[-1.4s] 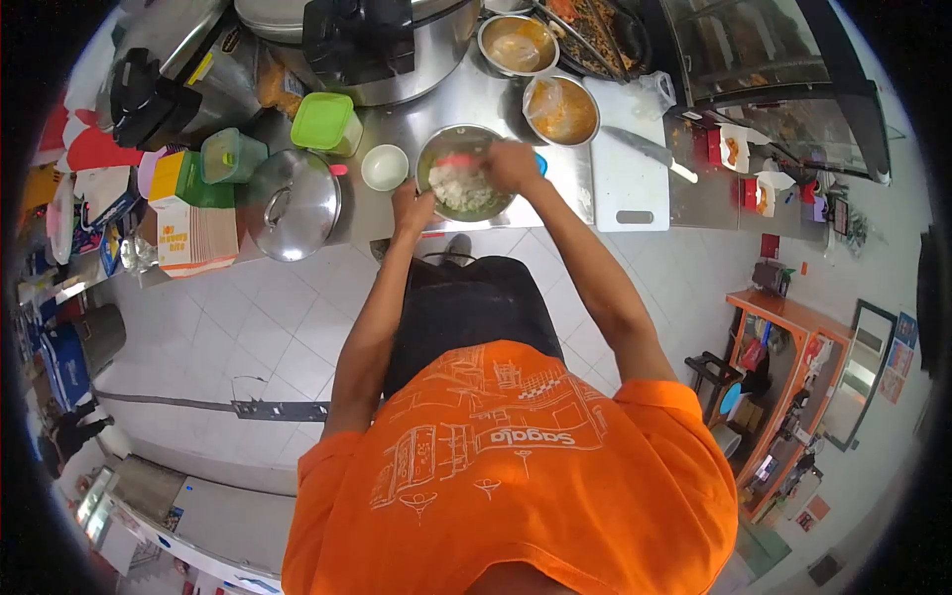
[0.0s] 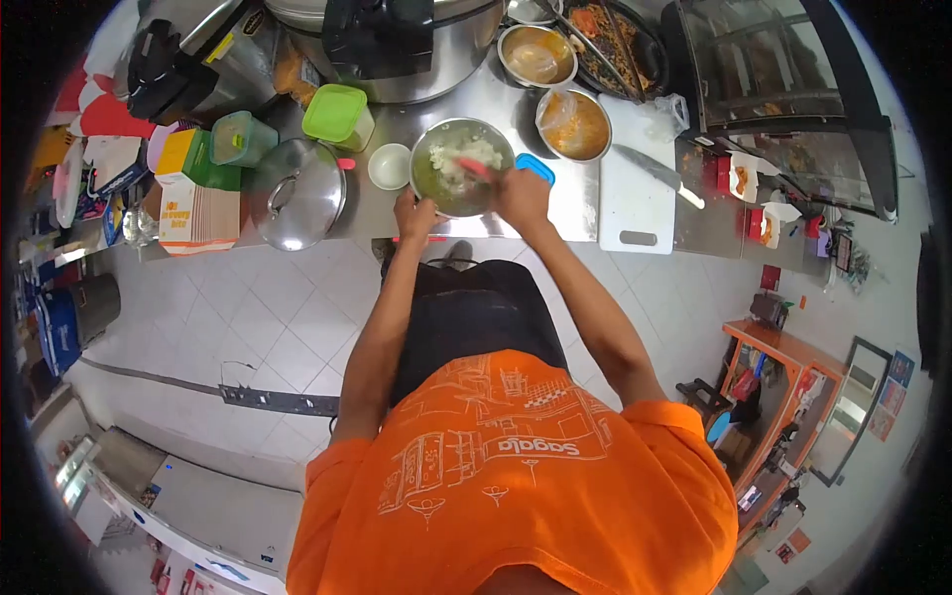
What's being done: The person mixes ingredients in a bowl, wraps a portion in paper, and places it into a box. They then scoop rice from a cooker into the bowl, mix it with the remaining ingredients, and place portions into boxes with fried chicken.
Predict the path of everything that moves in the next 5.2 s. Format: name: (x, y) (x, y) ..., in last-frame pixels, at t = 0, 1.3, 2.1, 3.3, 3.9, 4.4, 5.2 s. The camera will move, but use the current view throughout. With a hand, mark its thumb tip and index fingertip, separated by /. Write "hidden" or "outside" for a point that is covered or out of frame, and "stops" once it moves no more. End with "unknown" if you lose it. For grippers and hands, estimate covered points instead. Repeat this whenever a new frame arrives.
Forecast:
steel mixing bowl: (463, 167) (473, 169) (486, 121) stops
red rice paddle: (476, 168) (483, 142) (496, 154) (486, 158) (494, 139) (494, 154) (479, 157)
small white bowl: (391, 167) (391, 167) (388, 158) (393, 138) (479, 140) (474, 153) (441, 147)
portion of seasoned rice: (460, 164) (469, 173) (460, 171) (452, 145) (479, 136) (470, 154) (441, 147)
left hand: (432, 192)/(430, 176) (438, 191)/(438, 174) (410, 164)/(364, 147) (419, 146)/(373, 119) (495, 157)/(468, 111) (488, 174)/(464, 130) (467, 153)/(436, 125)
right hand: (491, 184)/(494, 178) (506, 151)/(515, 150) (509, 162)/(512, 160) (494, 158)/(494, 162) (510, 152)/(514, 153) (520, 162)/(521, 163) (501, 155)/(506, 150)

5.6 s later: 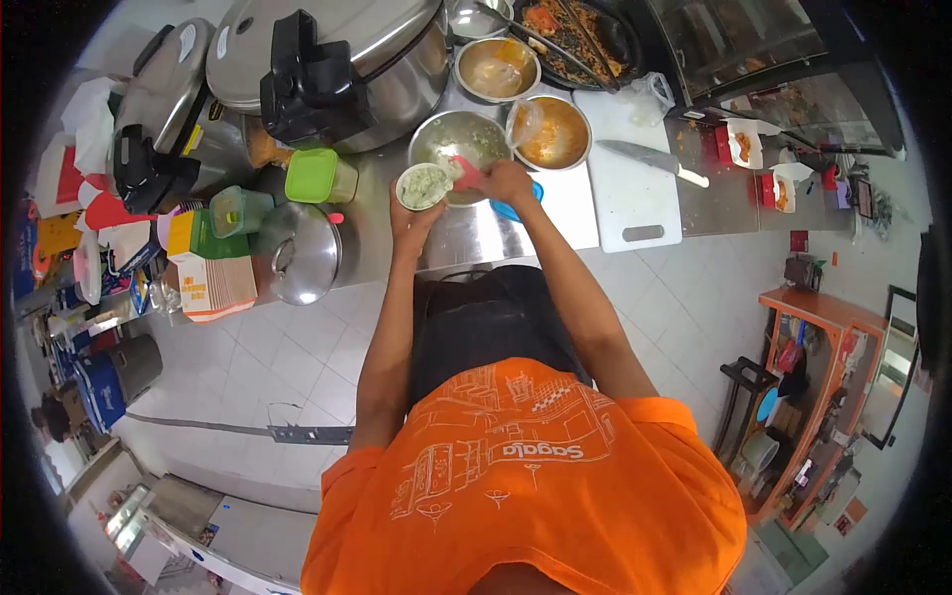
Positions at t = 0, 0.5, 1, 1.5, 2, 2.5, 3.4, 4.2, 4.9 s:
red rice paddle: (469, 174) (446, 141) (468, 141) (457, 155) (457, 167) (447, 176) (472, 149) stops
small white bowl: (422, 187) (409, 191) (440, 164) (435, 165) (435, 175) (441, 171) (400, 229) (383, 237) (388, 269)
white wrapping paper sheet: hidden hidden hidden hidden hidden hidden hidden (42, 213) (76, 158)
portion of seasoned rice: (424, 186) (411, 190) (442, 163) (436, 166) (437, 177) (441, 170) (357, 244) (336, 239) (347, 272)
left hand: (446, 194)/(419, 170) (435, 201)/(404, 170) (470, 172)/(430, 140) (462, 176)/(417, 143) (461, 185)/(420, 154) (467, 182)/(424, 147) (369, 270)/(307, 224) (65, 238)/(65, 232) (62, 151)/(63, 146)
right hand: (472, 178)/(488, 174) (468, 147)/(463, 144) (504, 163)/(492, 142) (487, 170)/(486, 173) (492, 179)/(480, 173) (473, 198)/(472, 193) (397, 209)/(361, 219) (332, 273)/(352, 223) (343, 313)/(369, 249)

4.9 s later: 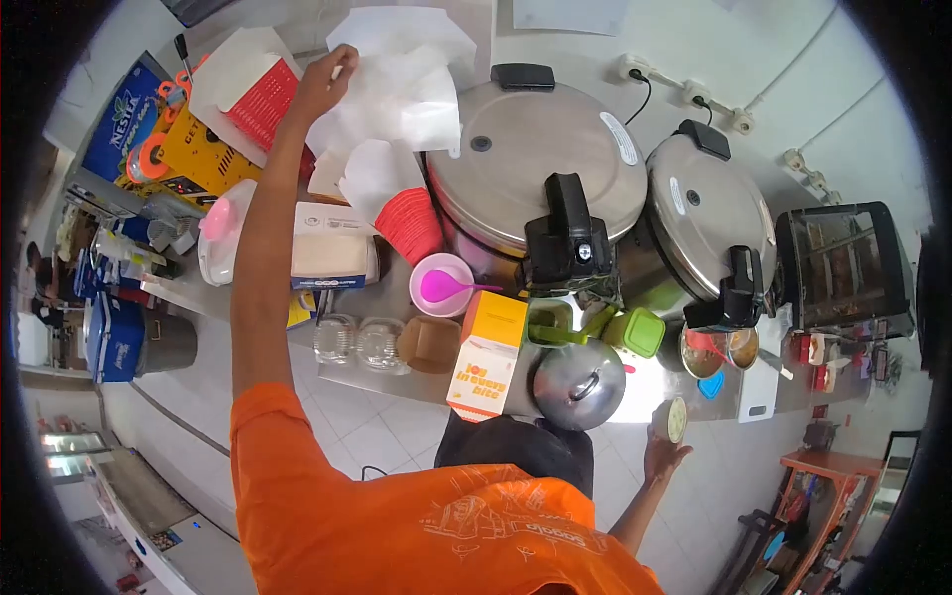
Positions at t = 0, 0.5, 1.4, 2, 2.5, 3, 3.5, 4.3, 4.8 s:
small white bowl: (671, 419) (672, 417) (748, 470) (747, 386) (759, 351) (698, 329) stops
white wrapping paper sheet: (390, 97) (365, 62) (783, 370) (773, 380) (776, 386) stops
portion of seasoned rice: (677, 419) (682, 417) (765, 469) (770, 422) (770, 385) (770, 385) (768, 394) stops
left hand: (356, 58)/(357, 51) (349, 2)/outside (766, 392)/(783, 385) (750, 412)/(757, 404) (759, 401)/(760, 396) (759, 401)/(760, 397) (753, 408)/(761, 401) (770, 377)/(769, 373) (775, 408)/(780, 398)
right hand: (692, 448)/(681, 406) (665, 429)/(684, 402) (763, 478)/(763, 461) (765, 396)/(772, 379) (782, 368)/(792, 345) (773, 397)/(784, 384) (779, 415)/(780, 409) (775, 407)/(770, 409) (779, 388)/(783, 381)

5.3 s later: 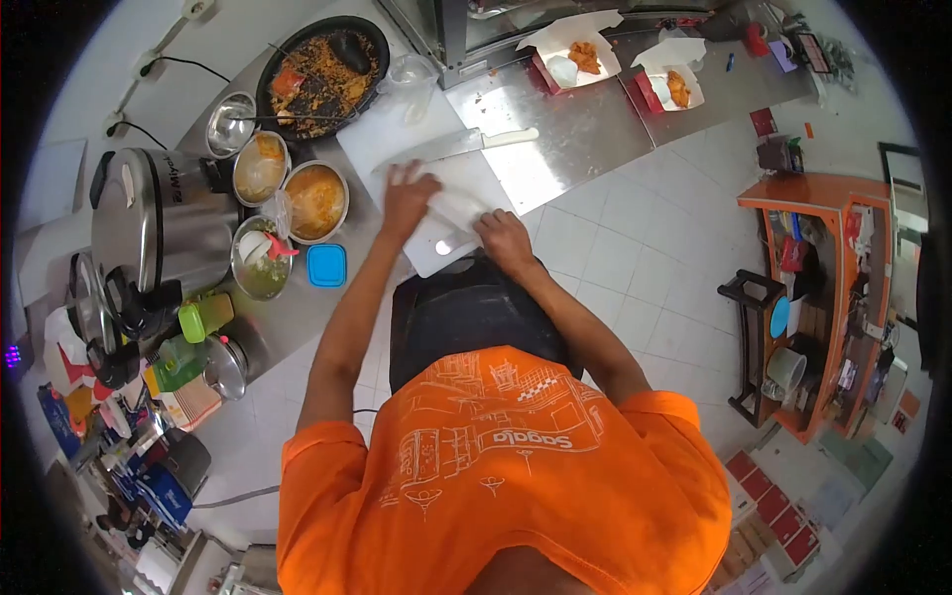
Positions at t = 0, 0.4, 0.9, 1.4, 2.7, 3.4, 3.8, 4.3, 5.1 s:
white wrapping paper sheet: (455, 205) (461, 213) (458, 224) (468, 209) (244, 475) hidden hidden (88, 391) (152, 446)
left hand: (423, 196)/(436, 183) (438, 196)/(439, 183) (434, 212)/(445, 202) (443, 184)/(449, 176) (235, 490)/(238, 477) (182, 503)/(183, 492) (102, 454)/(101, 447) (81, 385)/(71, 381) (84, 422)/(73, 422)
right hand: (485, 231)/(479, 227) (487, 227)/(490, 217) (482, 231)/(484, 221) (490, 211)/(490, 200) (233, 466)/(226, 459) (181, 496)/(180, 486) (86, 428)/(86, 424) (70, 371)/(68, 361) (69, 477)/(69, 472)

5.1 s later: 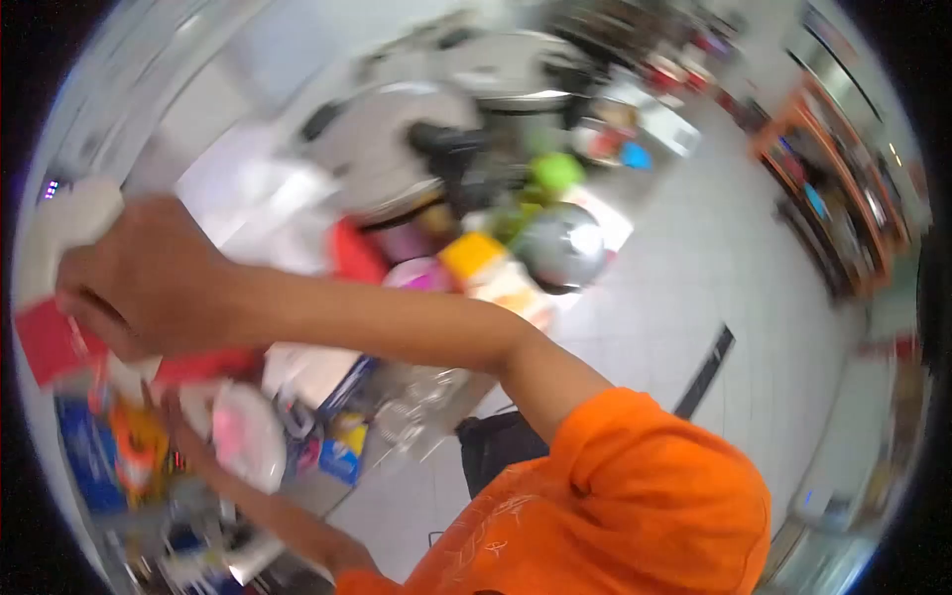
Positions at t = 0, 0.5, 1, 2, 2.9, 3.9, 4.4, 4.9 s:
white wrapping paper sheet: (471, 352) (683, 308) (756, 173) (727, 95) (686, 94) stops
red and white takeaway box: (67, 297) (771, 235) (737, 128) (734, 87) (694, 78) stops
left hand: (185, 374)/(145, 376) (719, 307)/(697, 270) (739, 153)/(732, 151) (744, 96)/(722, 98) (627, 71)/(626, 78) (700, 55)/(699, 55) (717, 53)/(712, 52) (720, 52)/(716, 51)
right hand: (85, 305)/(103, 292) (756, 260)/(751, 256) (784, 148)/(792, 143) (739, 89)/(728, 85) (691, 79)/(687, 76) (685, 32)/(675, 34) (699, 17)/(702, 15) (694, 23)/(694, 18)

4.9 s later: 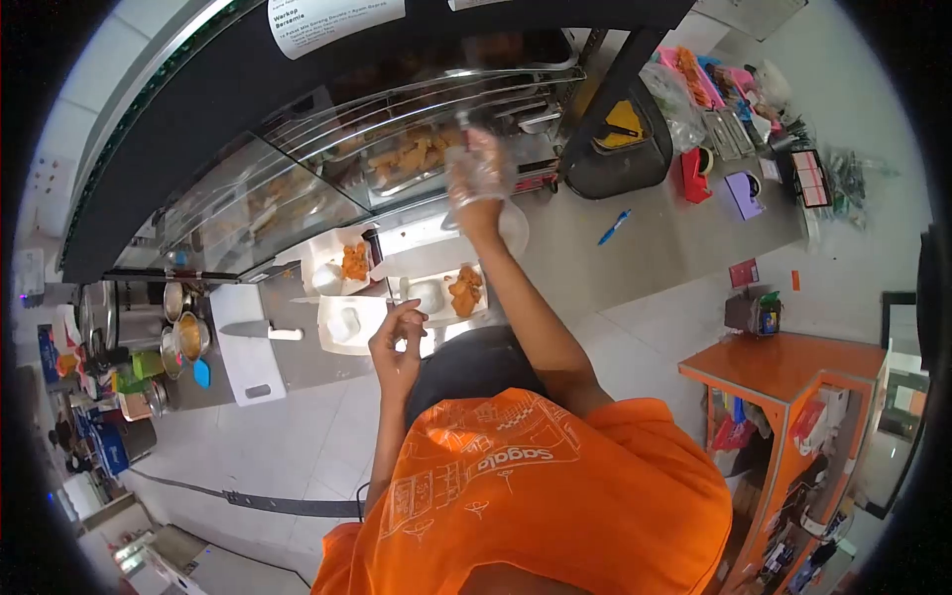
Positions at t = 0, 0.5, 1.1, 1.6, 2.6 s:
sliding glass warmer door: (364, 176) (274, 199) stops
handful of fried chicken pieces: hidden (432, 145) (454, 136) (428, 133) (359, 305)
left hand: (416, 314)/(417, 301) (368, 338)/(368, 324) (338, 331)/(338, 319) (341, 334)/(342, 323) (307, 351)/(302, 343)
right hand: (458, 157)/(468, 135) (406, 94)/(415, 79) (420, 105)/(431, 81) (407, 114)/(413, 95) (347, 311)/(341, 298)

